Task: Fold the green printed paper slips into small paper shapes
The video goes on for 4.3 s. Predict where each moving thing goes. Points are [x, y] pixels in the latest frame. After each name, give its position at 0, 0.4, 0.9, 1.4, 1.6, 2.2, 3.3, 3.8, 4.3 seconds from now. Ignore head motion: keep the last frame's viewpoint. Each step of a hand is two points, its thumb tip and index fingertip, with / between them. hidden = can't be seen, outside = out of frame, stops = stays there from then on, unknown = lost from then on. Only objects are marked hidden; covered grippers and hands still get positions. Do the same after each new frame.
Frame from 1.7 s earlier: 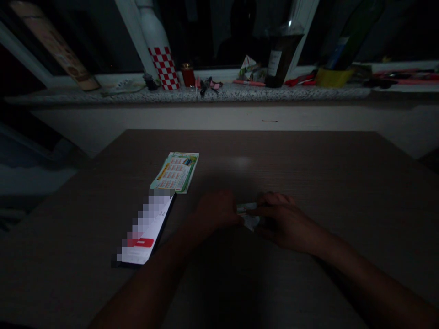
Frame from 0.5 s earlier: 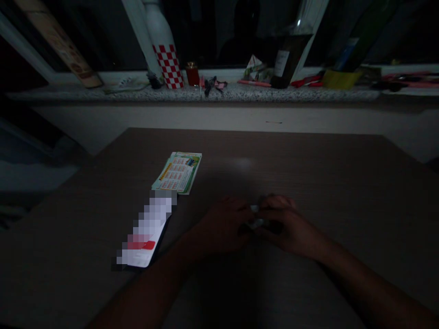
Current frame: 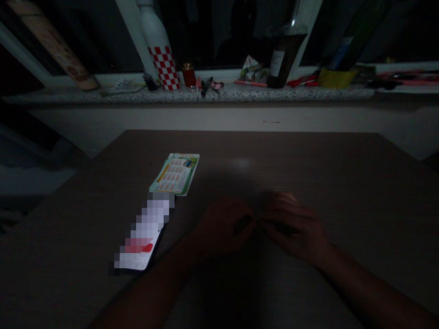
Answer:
folded green printed paper slip: [257, 218] [257, 217] [257, 216] [257, 215] [264, 211] hidden [250, 223] [251, 225] [247, 226]
left hand: [253, 223]/[252, 221] [255, 223]/[255, 222] [255, 222]/[253, 226] [237, 207]/[236, 212] [231, 203]/[230, 206] [258, 224]/[257, 227] [245, 210]/[246, 205] [245, 219]/[251, 217] [246, 242]/[254, 221]
right hand: [264, 223]/[259, 222] [264, 225]/[261, 225] [263, 226]/[260, 227] [270, 220]/[266, 221] [275, 215]/[272, 215] [264, 223]/[262, 226] [262, 215]/[256, 214] [262, 219]/[258, 218] [261, 232]/[250, 227]

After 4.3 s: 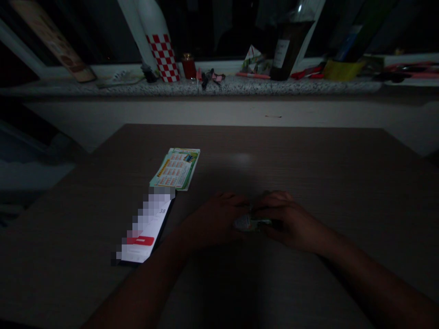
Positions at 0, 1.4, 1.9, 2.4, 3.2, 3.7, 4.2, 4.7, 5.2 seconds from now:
left hand: [247, 236]/[256, 216] [242, 231]/[253, 220] [240, 227]/[244, 225] [241, 224]/[237, 223] [242, 217]/[237, 219] stops
right hand: [263, 227]/[251, 222] [260, 231]/[249, 221] [259, 228]/[250, 223] [258, 225]/[249, 223] [256, 219]/[248, 216] stops

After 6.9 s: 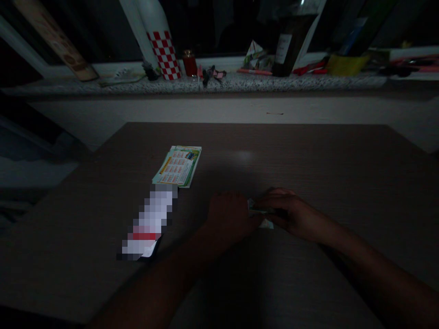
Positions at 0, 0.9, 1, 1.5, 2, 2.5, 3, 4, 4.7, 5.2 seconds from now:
folded green printed paper slip: [257, 215] [251, 216] [251, 215] [255, 213] [254, 211] [264, 198] [268, 196] [268, 197] [266, 201] [266, 201]
left hand: [266, 215]/[243, 209] [229, 214]/[218, 211] [227, 214]/[220, 211] [247, 217]/[245, 206] [247, 213]/[249, 204] [250, 197]/[246, 194] [254, 198]/[252, 197] [253, 198]/[253, 203] [254, 199]/[243, 213] [255, 199]/[245, 216]
right hand: [265, 216]/[252, 210] [267, 216]/[253, 209] [267, 216]/[253, 208] [268, 215]/[253, 196] [261, 214]/[251, 197] [265, 201]/[266, 184] [268, 199]/[271, 183] stops

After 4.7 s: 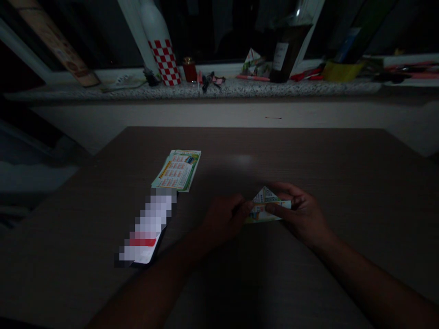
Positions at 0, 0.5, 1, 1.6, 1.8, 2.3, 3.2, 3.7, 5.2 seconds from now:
folded green printed paper slip: [265, 206] [265, 206] [265, 208] [265, 208] [265, 210] [265, 210] [253, 203] [254, 207] [256, 209]
left hand: [253, 204]/[242, 218] [254, 204]/[244, 221] [254, 206]/[244, 223] [255, 209]/[249, 225] [256, 212]/[250, 226] [258, 209]/[249, 226] [254, 202]/[254, 209] [256, 205]/[255, 213] [255, 206]/[255, 210]
right hand: [267, 207]/[268, 188] [268, 206]/[268, 187] [268, 207]/[267, 188] [267, 209]/[266, 190] [268, 210]/[266, 190] [263, 211]/[263, 193] [272, 202]/[269, 197] [270, 204]/[265, 198] [287, 194]/[290, 230]

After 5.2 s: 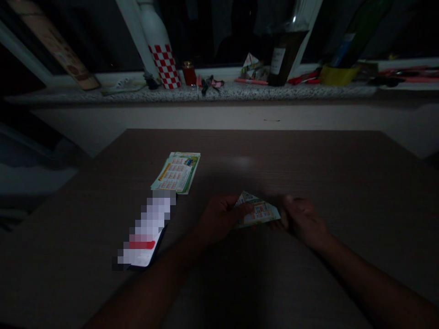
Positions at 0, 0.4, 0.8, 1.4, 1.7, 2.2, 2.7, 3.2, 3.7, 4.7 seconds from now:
folded green printed paper slip: [255, 211] [257, 217] [263, 227] [262, 224] [256, 223] [249, 213] stops
left hand: [254, 208]/[254, 212] [262, 215]/[260, 215] [265, 223]/[258, 219] [254, 227]/[255, 204] [246, 234]/[250, 221] [243, 226]/[243, 212] [244, 225]/[242, 224] [241, 224]/[244, 217] [242, 215]/[244, 210] [242, 215]/[244, 212]
right hand: [286, 196]/[289, 232] [270, 208]/[262, 199] [267, 221]/[258, 217] [265, 210]/[255, 208] [261, 210]/[252, 204] [262, 226]/[254, 218] [262, 226]/[251, 221] [261, 223]/[249, 216] [258, 215]/[242, 203] [258, 212]/[242, 199]

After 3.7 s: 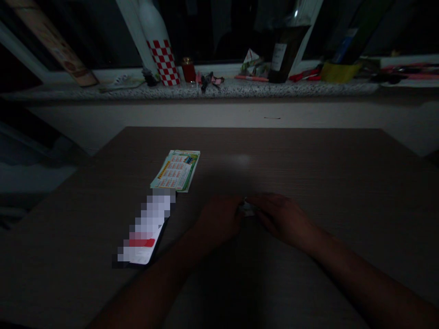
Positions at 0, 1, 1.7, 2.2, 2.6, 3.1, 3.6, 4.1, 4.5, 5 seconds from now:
folded green printed paper slip: [247, 208] [248, 208] [250, 208] [250, 208] [250, 208] [250, 207] [250, 207] [247, 208] [255, 202] [262, 202]
left hand: [242, 213]/[244, 208] [242, 213]/[244, 210] [241, 213]/[246, 209] [241, 213]/[245, 210] [242, 213]/[246, 208] [242, 213]/[245, 207] [242, 213]/[246, 206] [242, 213]/[247, 205] [251, 208]/[248, 211] [259, 209]/[253, 219]
right hand: [258, 213]/[242, 201] [257, 210]/[242, 197] [261, 212]/[255, 197] [262, 212]/[255, 199] [264, 211]/[253, 199] [262, 208]/[259, 210] [262, 208]/[256, 208] [258, 211]/[256, 210] [266, 201]/[269, 198] [264, 210]/[267, 221]

